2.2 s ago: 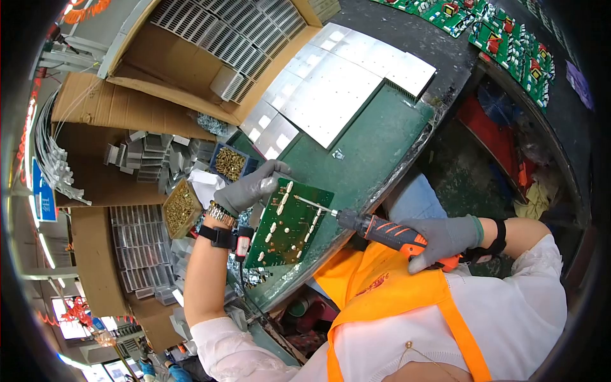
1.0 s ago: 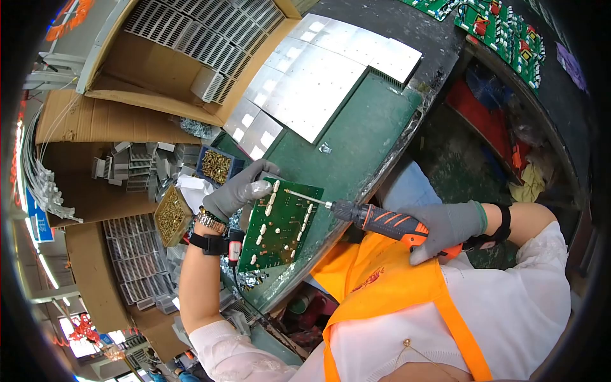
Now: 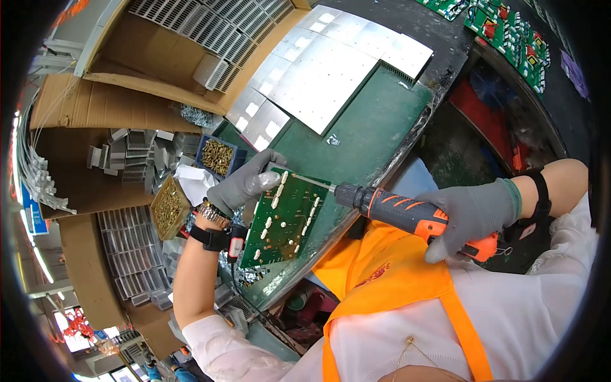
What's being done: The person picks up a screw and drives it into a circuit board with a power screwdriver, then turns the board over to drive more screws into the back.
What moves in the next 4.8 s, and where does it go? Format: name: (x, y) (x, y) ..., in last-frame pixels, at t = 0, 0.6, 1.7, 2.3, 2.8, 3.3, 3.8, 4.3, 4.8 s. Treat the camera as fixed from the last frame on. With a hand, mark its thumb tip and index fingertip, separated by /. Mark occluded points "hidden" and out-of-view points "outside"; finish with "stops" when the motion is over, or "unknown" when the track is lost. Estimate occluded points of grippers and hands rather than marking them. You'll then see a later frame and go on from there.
orange and black power screwdriver: (403, 212) (398, 222) (393, 248) (372, 265) (389, 270) (398, 247) (386, 270) (372, 279) (368, 282)
small brass screw: hidden hidden hidden (225, 246) (249, 265) (285, 219) (279, 225) (275, 226) hidden
left hand: (280, 179)/(284, 165) (280, 179)/(284, 164) (213, 205)/(211, 202) (222, 250)/(224, 237) (252, 263)/(239, 253) (273, 209)/(256, 159) (280, 207)/(275, 167) (276, 201)/(270, 171) (278, 203)/(268, 173)
right hand: (429, 262)/(424, 234) (424, 275)/(409, 243) (426, 298)/(402, 255) (411, 324)/(381, 265) (432, 318)/(401, 271) (420, 293)/(408, 256) (403, 312)/(405, 287) (384, 325)/(392, 302) (379, 328)/(387, 308)

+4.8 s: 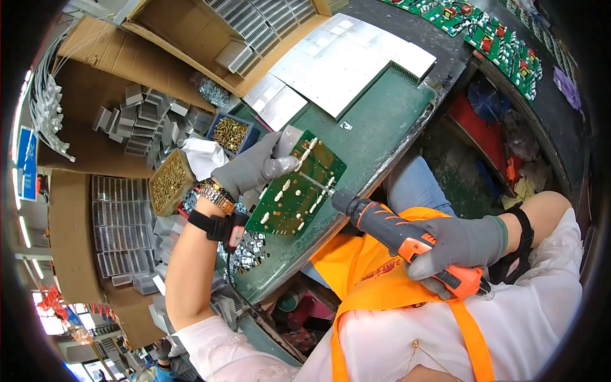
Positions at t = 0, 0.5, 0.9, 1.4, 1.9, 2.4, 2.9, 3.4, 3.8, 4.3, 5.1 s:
orange and black power screwdriver: (393, 231) (391, 231) (398, 231) (458, 177) (429, 165) (424, 175) (416, 193) (421, 194) (407, 216) (374, 235) (395, 236)
green circuit board with heatsinks: (295, 185) (295, 185) (295, 186) (329, 202) (297, 173) (295, 182) stops
small screw with metal clip: hidden hidden hidden hidden hidden hidden hidden hidden hidden (257, 218) (280, 214)
left hand: (299, 162)/(287, 141) (300, 162)/(284, 138) (297, 161)/(284, 135) (309, 207)/(292, 185) (306, 187)/(293, 171) (231, 208)/(230, 202) (237, 204)/(233, 198) (234, 203)/(231, 202) (223, 208)/(218, 207) (254, 225)/(250, 213) (277, 222)/(272, 209)
right hand: (410, 277)/(411, 264) (411, 277)/(411, 266) (416, 270)/(412, 258) (498, 189)/(445, 185) (463, 161)/(417, 174) (454, 169)/(417, 184) (454, 197)/(408, 201) (461, 191)/(416, 213) (441, 219)/(392, 214) (405, 273)/(373, 231) (431, 271)/(394, 246)

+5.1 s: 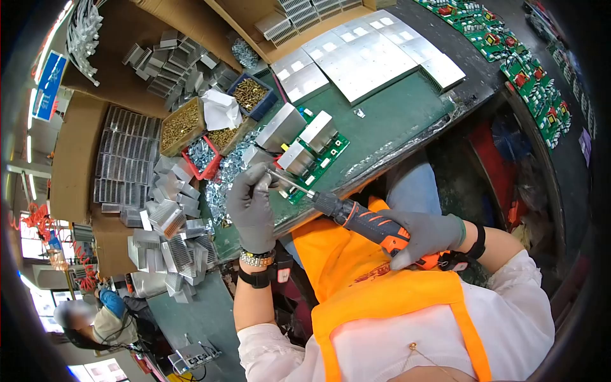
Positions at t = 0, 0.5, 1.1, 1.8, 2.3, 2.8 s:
orange and black power screwdriver: (374, 226) (394, 219) (383, 219) (373, 223) (370, 222) (387, 223)
small screw with metal clip: (269, 171) (316, 165) (308, 167) (309, 167) (308, 166) hidden
left hand: (265, 179)/(265, 166) (307, 174)/(292, 140) (302, 178)/(290, 139) (301, 171)/(290, 139) (301, 170)/(291, 139) (273, 141)/(270, 120)
right hand: (398, 271)/(371, 237) (403, 255)/(393, 221) (390, 251)/(381, 221) (383, 256)/(374, 230) (382, 254)/(370, 235) (401, 256)/(388, 236)

